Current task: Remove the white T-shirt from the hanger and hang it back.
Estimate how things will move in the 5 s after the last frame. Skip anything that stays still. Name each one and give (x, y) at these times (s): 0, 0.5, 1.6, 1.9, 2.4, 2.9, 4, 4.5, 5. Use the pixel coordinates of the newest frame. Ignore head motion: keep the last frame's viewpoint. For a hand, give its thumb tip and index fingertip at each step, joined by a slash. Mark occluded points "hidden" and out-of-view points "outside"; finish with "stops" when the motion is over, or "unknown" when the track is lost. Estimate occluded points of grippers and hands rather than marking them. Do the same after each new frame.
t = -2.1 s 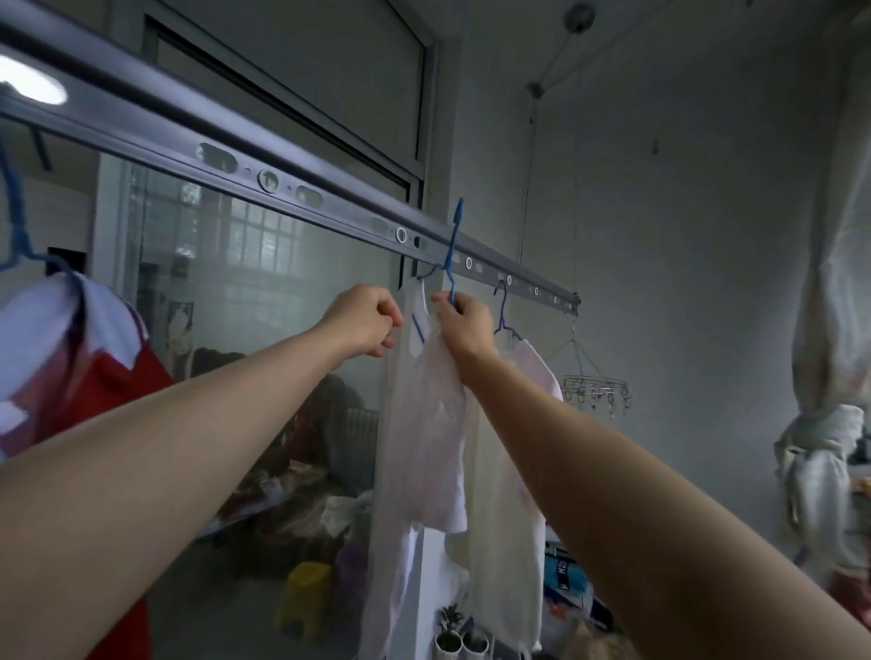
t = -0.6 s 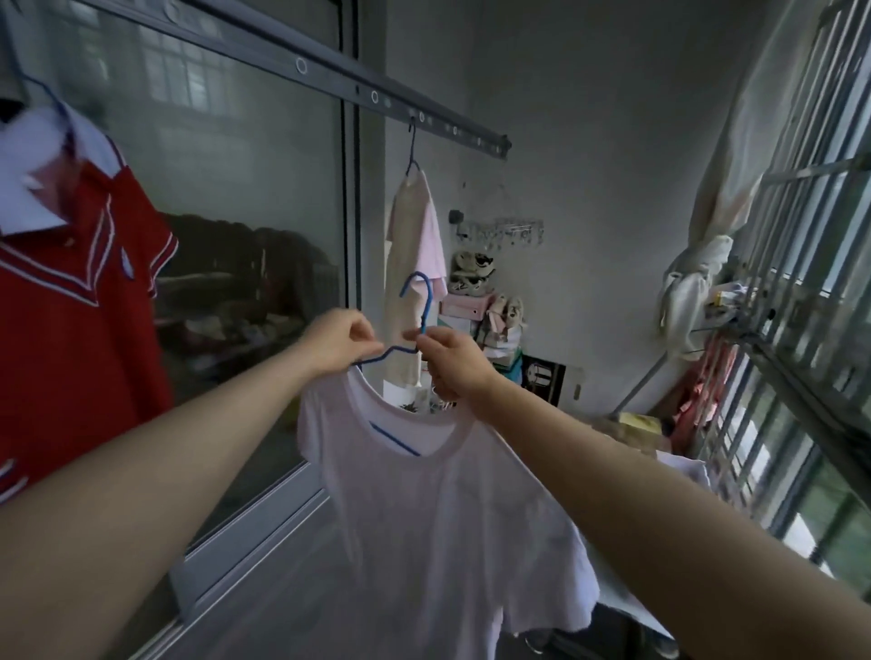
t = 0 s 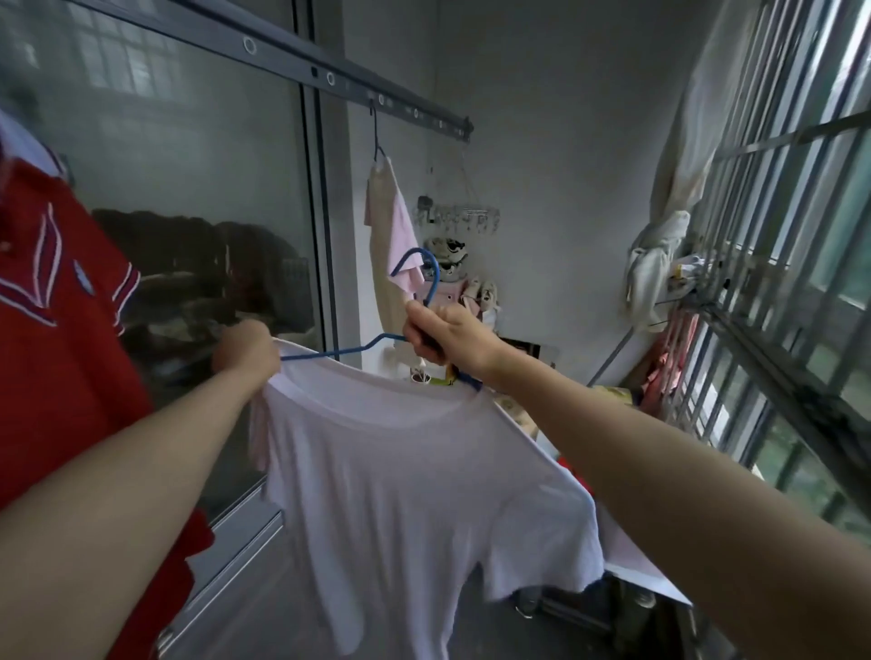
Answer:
white T-shirt: (408, 497) (376, 494) (264, 500) (255, 498) (231, 518) (231, 536) (286, 492) (259, 512) (192, 507)
blue wire hanger: (415, 347) (435, 339) (369, 348) (390, 356) (400, 362) (384, 383) (352, 380) (318, 356) (287, 361)
left hand: (255, 347)/(259, 350) (246, 342)/(231, 351) (257, 351)/(244, 371) (240, 337)/(230, 356) (237, 349)/(226, 368) (211, 353)/(198, 366) (311, 344)/(323, 359) (274, 324)/(281, 347) (238, 330)/(241, 348)
right hand: (408, 301)/(421, 345) (432, 296)/(435, 333) (358, 329)/(356, 335) (392, 318)/(402, 324) (400, 313)/(403, 328) (385, 331)/(389, 347) (351, 341)/(351, 357) (352, 445)/(364, 472) (291, 455)/(292, 461)

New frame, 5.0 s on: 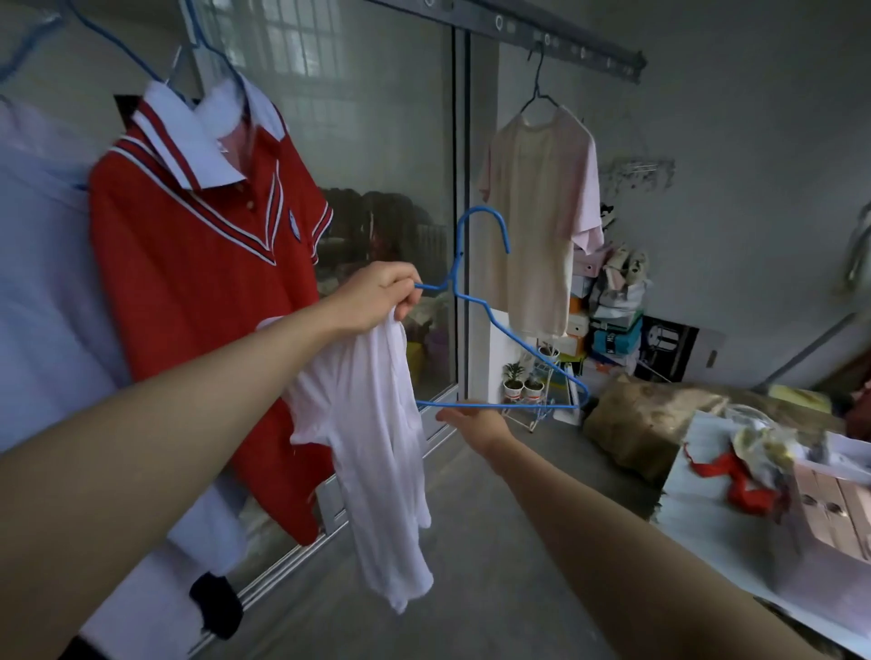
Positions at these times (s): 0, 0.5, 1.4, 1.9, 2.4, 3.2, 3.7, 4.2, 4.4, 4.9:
white T-shirt: (370, 442) (372, 485) (469, 461) (447, 482) (485, 469) (502, 478) (452, 459) (458, 445) (471, 445) (481, 433)
blue wire hanger: (453, 320) (406, 353) (445, 341) (468, 347) (473, 325) (517, 309) (493, 289) (484, 272) (491, 268) (486, 221)
left hand: (412, 285)/(414, 304) (383, 306)/(365, 331) (416, 300)/(405, 332) (434, 307)/(424, 335) (442, 290)/(438, 320) (453, 311)/(445, 324) (435, 283)/(431, 303) (424, 277)/(428, 294) (431, 273)/(438, 291) (454, 245)/(474, 241)
right hand: (441, 411)/(440, 416) (445, 473)/(435, 459) (596, 423)/(582, 400) (592, 394)/(574, 382) (548, 352)/(561, 366) (587, 329)/(615, 359) (658, 381)/(631, 339) (606, 346)/(590, 310) (590, 311)/(586, 289) (458, 265)/(454, 277)

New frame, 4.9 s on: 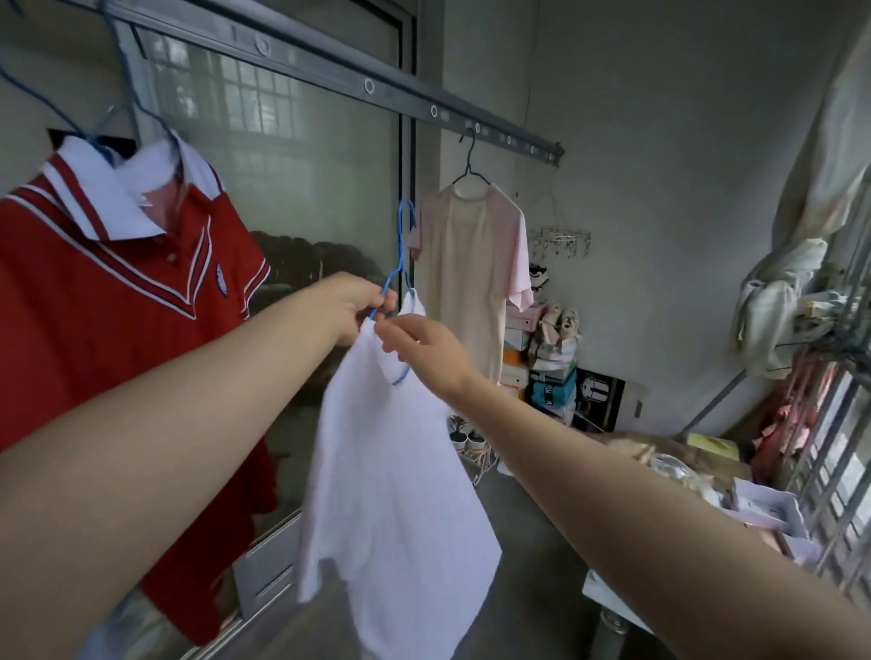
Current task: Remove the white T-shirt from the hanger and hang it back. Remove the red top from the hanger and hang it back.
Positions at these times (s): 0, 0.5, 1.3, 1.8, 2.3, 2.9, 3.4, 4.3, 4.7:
white T-shirt: (395, 497) (419, 358) (436, 257) (424, 231) (399, 256) (402, 229) stops
blue wire hanger: (399, 288) (430, 202) (433, 145) (424, 137) (407, 159) (412, 150) stops
red polo top: (136, 347) (136, 347) (136, 347) (136, 347) (136, 347) (136, 347) (136, 347) (274, 325) (285, 316)
blue wire hanger: (139, 112) (139, 112) (139, 112) (139, 112) (139, 112) (139, 112) (139, 112) (169, 65) (268, 102)
left hand: (380, 305)/(397, 303) (431, 229)/(437, 219) (318, 191)/(324, 193) (308, 173)/(313, 178) (289, 177)/(291, 183) (260, 171)/(265, 178) (34, 109)/(64, 98) (66, 100)/(89, 110) (139, 115)/(156, 125)
right hand: (378, 326)/(376, 337) (432, 244)/(431, 259) (447, 184)/(445, 186) (432, 176)/(426, 172) (416, 194)/(412, 185) (291, 193)/(277, 184) (158, 196)/(140, 194) (181, 111)/(170, 101) (286, 142)/(271, 136)

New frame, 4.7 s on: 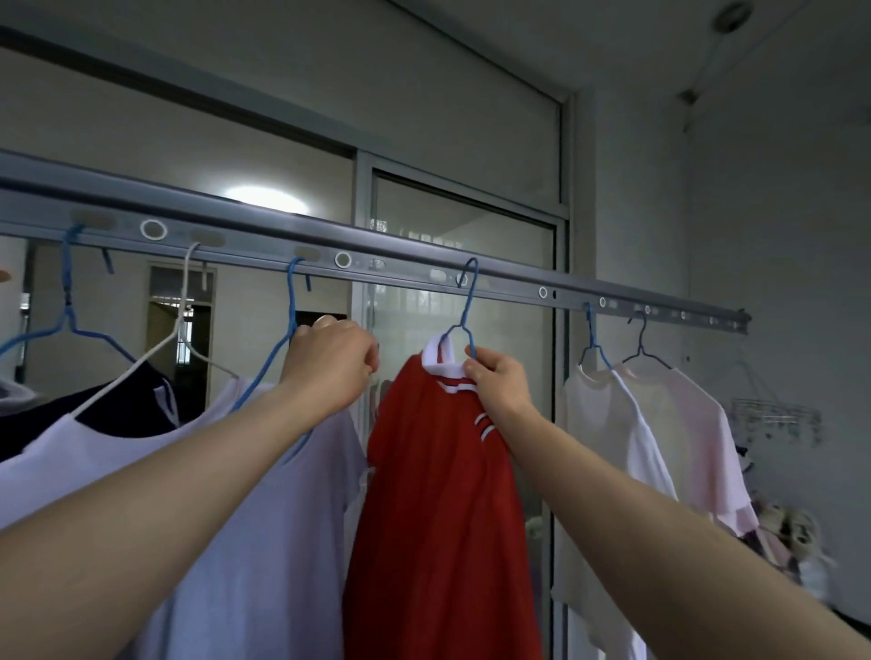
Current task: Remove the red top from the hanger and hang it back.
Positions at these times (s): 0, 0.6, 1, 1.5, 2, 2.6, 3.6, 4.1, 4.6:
red polo top: (442, 510) (555, 502) (552, 477) (521, 477) (528, 503) (463, 589) stops
blue wire hanger: (461, 329) (526, 347) (537, 330) (522, 338) (513, 350) (504, 360) stops
pale blue T-shirt: (265, 544) (265, 544) (265, 544) (265, 544) (265, 544) (265, 544) (311, 547) (359, 556) (425, 513)
blue wire hanger: (291, 340) (291, 340) (291, 340) (291, 340) (291, 340) (272, 334) (309, 305) (389, 320) (426, 317)
left hand: (367, 356)/(376, 362) (392, 370)/(397, 379) (380, 372)/(381, 379) (353, 368)/(355, 378) (346, 364)/(350, 374) (228, 351)/(245, 326) (259, 374)/(278, 376) (289, 395)/(299, 402) (251, 378)/(257, 389)
right hand: (475, 366)/(461, 358) (539, 369)/(526, 360) (540, 348)/(534, 342) (521, 363)/(510, 360) (518, 373)/(507, 369) (389, 385)/(380, 364) (320, 359)/(315, 345) (392, 368)/(381, 356) (428, 358)/(420, 348)

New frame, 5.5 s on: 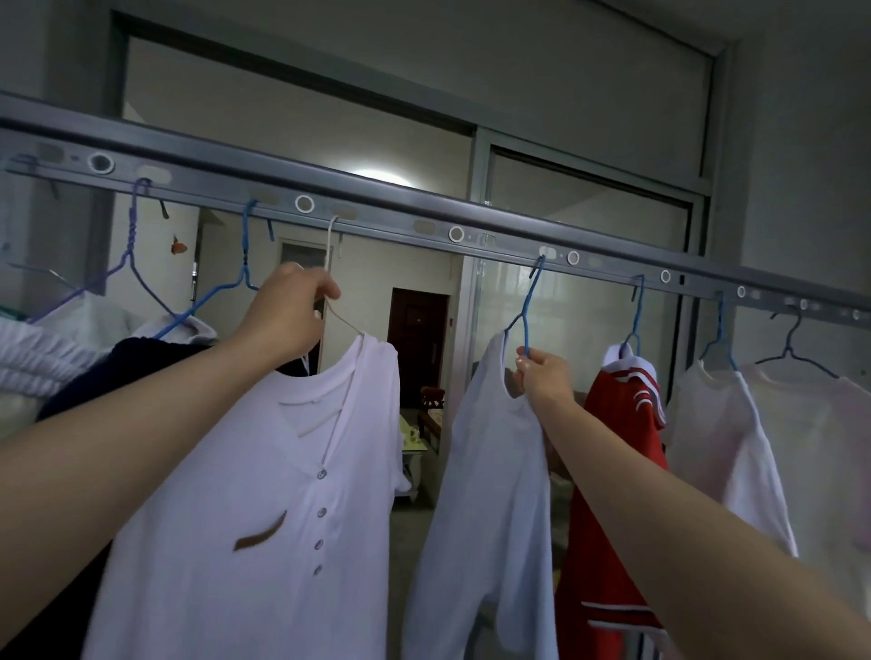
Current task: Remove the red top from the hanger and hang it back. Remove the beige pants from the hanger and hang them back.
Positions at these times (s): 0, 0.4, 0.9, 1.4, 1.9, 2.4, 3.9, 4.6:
white buttoned V-neck shirt: (272, 504) (280, 518) (308, 513) (307, 505) (296, 511) (379, 486) (375, 501) (342, 511)
white wire hanger: (325, 302) (327, 303) (356, 292) (345, 274) (363, 270) (402, 280) (412, 313) (398, 315)
left hand: (311, 311)/(334, 289) (309, 326)/(319, 334) (330, 314)/(354, 318) (320, 310)/(335, 327) (329, 305)/(340, 322) (381, 314)/(385, 330) (398, 337)/(400, 349) (249, 307)/(268, 307)
right hand: (521, 358)/(513, 352) (465, 353)/(450, 324) (363, 338)/(357, 319) (316, 294)/(321, 279) (334, 287)/(338, 270) (388, 293)/(389, 275) (396, 317)/(392, 328) (326, 334)/(297, 319)

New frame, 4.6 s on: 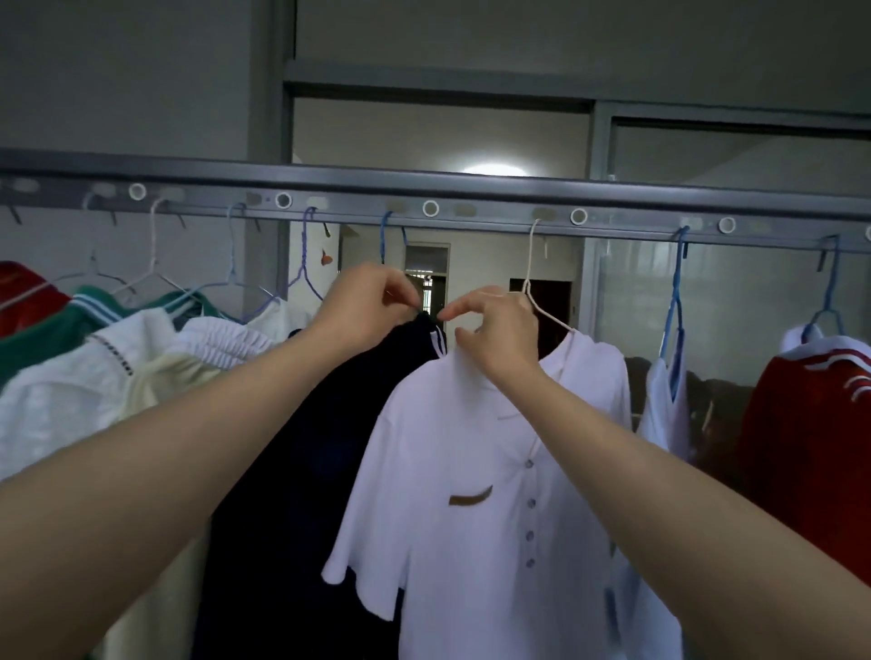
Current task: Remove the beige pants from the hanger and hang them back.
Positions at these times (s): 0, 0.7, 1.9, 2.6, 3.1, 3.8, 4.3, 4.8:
beige pants with white waistband: (170, 504) (170, 504) (170, 504) (160, 463) (135, 468) (13, 523) outside outside
purple wire hanger: (302, 275) (302, 275) (302, 275) (298, 278) (280, 277) (211, 301) (210, 336) (376, 392)
white lace blouse: (75, 401) (75, 401) (97, 461) (94, 455) (108, 456) (84, 481) stops
left hand: (405, 305)/(418, 304) (242, 308)/(250, 313) (200, 313)/(212, 314) (193, 304)/(202, 309) (192, 298)/(200, 303) (63, 291)/(94, 288) (161, 325)/(190, 317) (376, 381)/(387, 430)
right hand: (462, 324)/(439, 312) (332, 312)/(314, 309) (272, 317)/(290, 276) (286, 282)/(292, 282) (268, 287)/(273, 285) (193, 310)/(198, 311) (199, 353)/(192, 362) (335, 470)/(334, 440)

